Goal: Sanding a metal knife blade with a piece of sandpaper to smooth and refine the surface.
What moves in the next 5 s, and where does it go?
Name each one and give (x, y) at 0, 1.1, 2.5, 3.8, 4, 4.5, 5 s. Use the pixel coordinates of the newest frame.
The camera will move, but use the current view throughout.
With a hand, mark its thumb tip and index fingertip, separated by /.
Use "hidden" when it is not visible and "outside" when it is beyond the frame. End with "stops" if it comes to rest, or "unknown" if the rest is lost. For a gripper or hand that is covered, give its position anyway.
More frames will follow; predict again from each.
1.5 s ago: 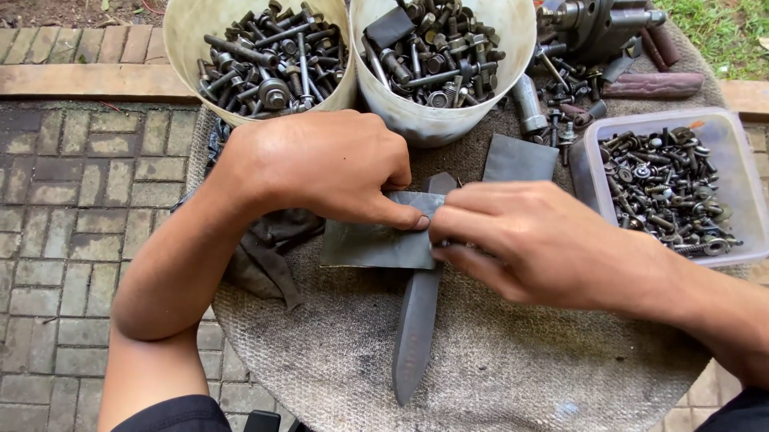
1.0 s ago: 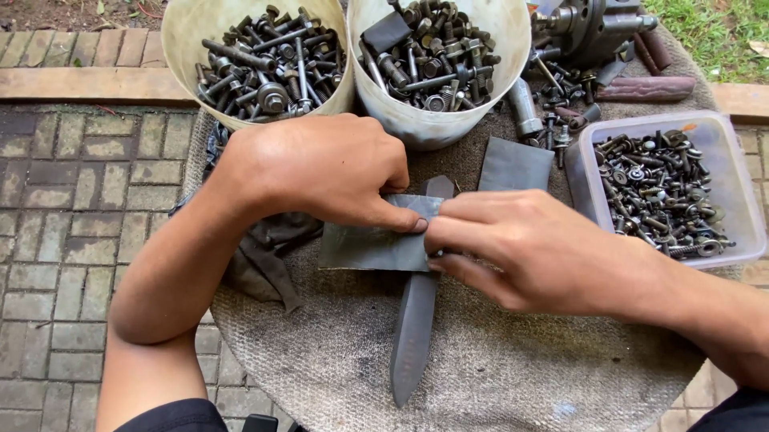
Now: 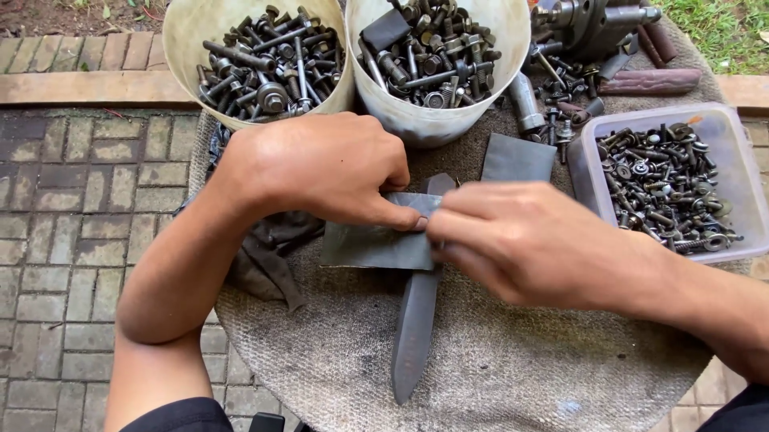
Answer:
right hand: (442, 247)/(441, 239) (436, 250)/(438, 240) (438, 262)/(437, 252) (449, 251)/(435, 241) (444, 251)/(428, 236) (446, 253)/(430, 240) (437, 254)/(432, 239)

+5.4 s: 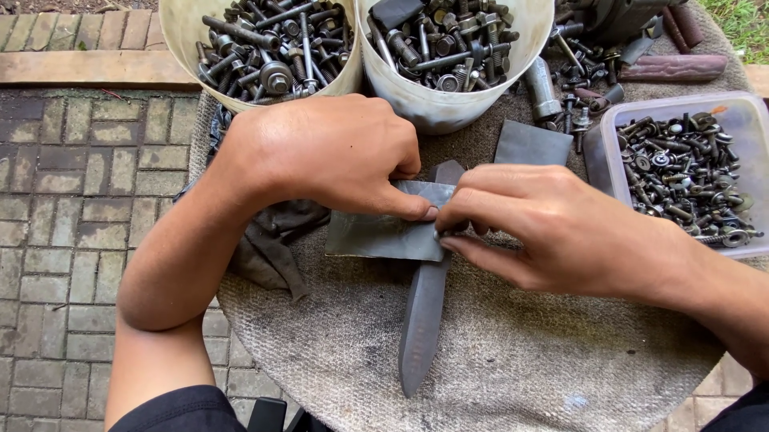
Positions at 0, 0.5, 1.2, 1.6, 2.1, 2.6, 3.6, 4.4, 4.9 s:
long thin metal bolt: (446, 234) (448, 239) (445, 254) (453, 219) (448, 237) (445, 250) (445, 243) (444, 250) (447, 240)
right hand: (444, 243)/(444, 226) (444, 256)/(443, 238) (444, 257)/(443, 240) (446, 232)/(446, 213) (448, 254)/(442, 233) (443, 263)/(439, 245) (444, 256)/(443, 241) (443, 264)/(441, 246) (447, 254)/(444, 238)

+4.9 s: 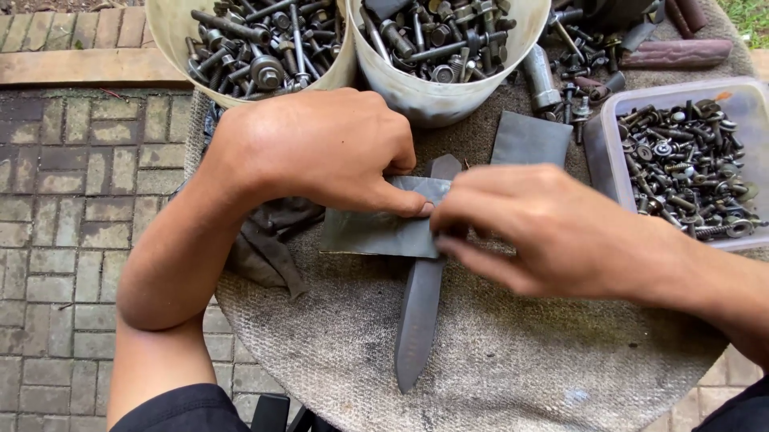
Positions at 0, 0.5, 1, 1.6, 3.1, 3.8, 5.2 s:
long thin metal bolt: (445, 234) (443, 240) (444, 233) (443, 234) (470, 215) (448, 233) (439, 250)
right hand: (444, 248)/(441, 233) (441, 252)/(441, 236) (441, 243)/(441, 229) (449, 244)/(435, 231) (441, 224)/(448, 199) (440, 247)/(447, 231) (438, 260)/(448, 245)

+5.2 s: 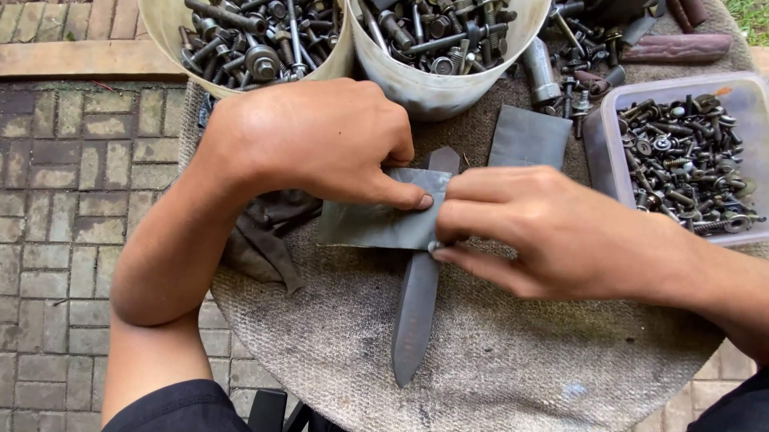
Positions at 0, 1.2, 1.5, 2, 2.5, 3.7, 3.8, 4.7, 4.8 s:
long thin metal bolt: (439, 245) (445, 223) (437, 240) (443, 237) (437, 220) (438, 230) (442, 207) (437, 241) (438, 224)
right hand: (438, 255)/(448, 240) (444, 225)/(438, 214) (439, 239)/(435, 231) (447, 232)/(449, 229) (437, 223)/(461, 225) (436, 237)/(457, 233) (441, 214)/(462, 210) (433, 250)/(456, 241) (437, 228)/(456, 218)

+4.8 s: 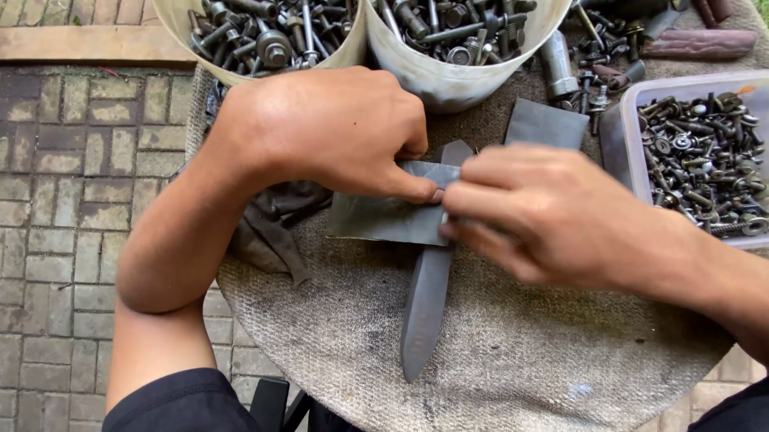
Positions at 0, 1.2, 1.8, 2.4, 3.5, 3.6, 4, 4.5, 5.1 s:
long thin metal bolt: (448, 218) (452, 203) (447, 221) (450, 225) (448, 217) (450, 216) (453, 216) (452, 217) (446, 227)
right hand: (447, 223)/(467, 212) (456, 212)/(469, 204) (447, 229)/(460, 223) (446, 236)/(467, 227) (446, 232)/(448, 203) (445, 232)/(444, 202) (447, 231)/(455, 208) (449, 229)/(454, 208) (448, 231)/(465, 221)

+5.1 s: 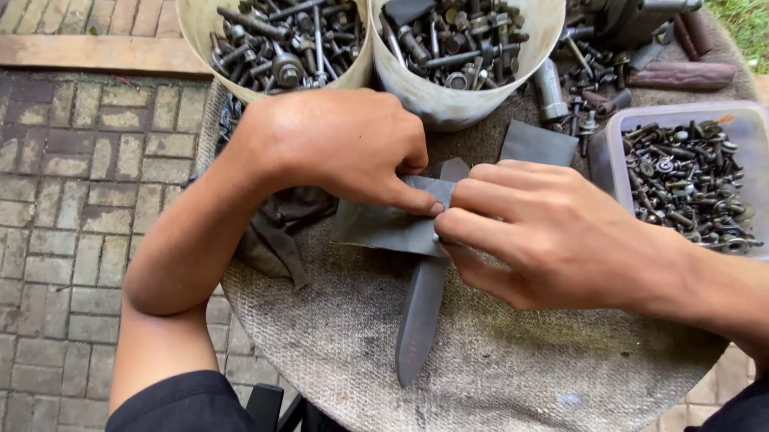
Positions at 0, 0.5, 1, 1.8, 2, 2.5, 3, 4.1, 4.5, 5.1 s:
long thin metal bolt: (440, 238) (447, 245) (444, 238) (438, 239) (441, 219) (440, 230) (435, 254) (446, 242) (455, 213) (465, 214)
right hand: (441, 242)/(457, 233) (453, 259)/(457, 241) (450, 250)/(459, 237) (446, 244)/(456, 238) (444, 219)/(456, 213) (449, 236)/(446, 223) (442, 259)/(458, 257) (453, 255)/(452, 238) (460, 217)/(459, 204) (456, 210)/(464, 198)

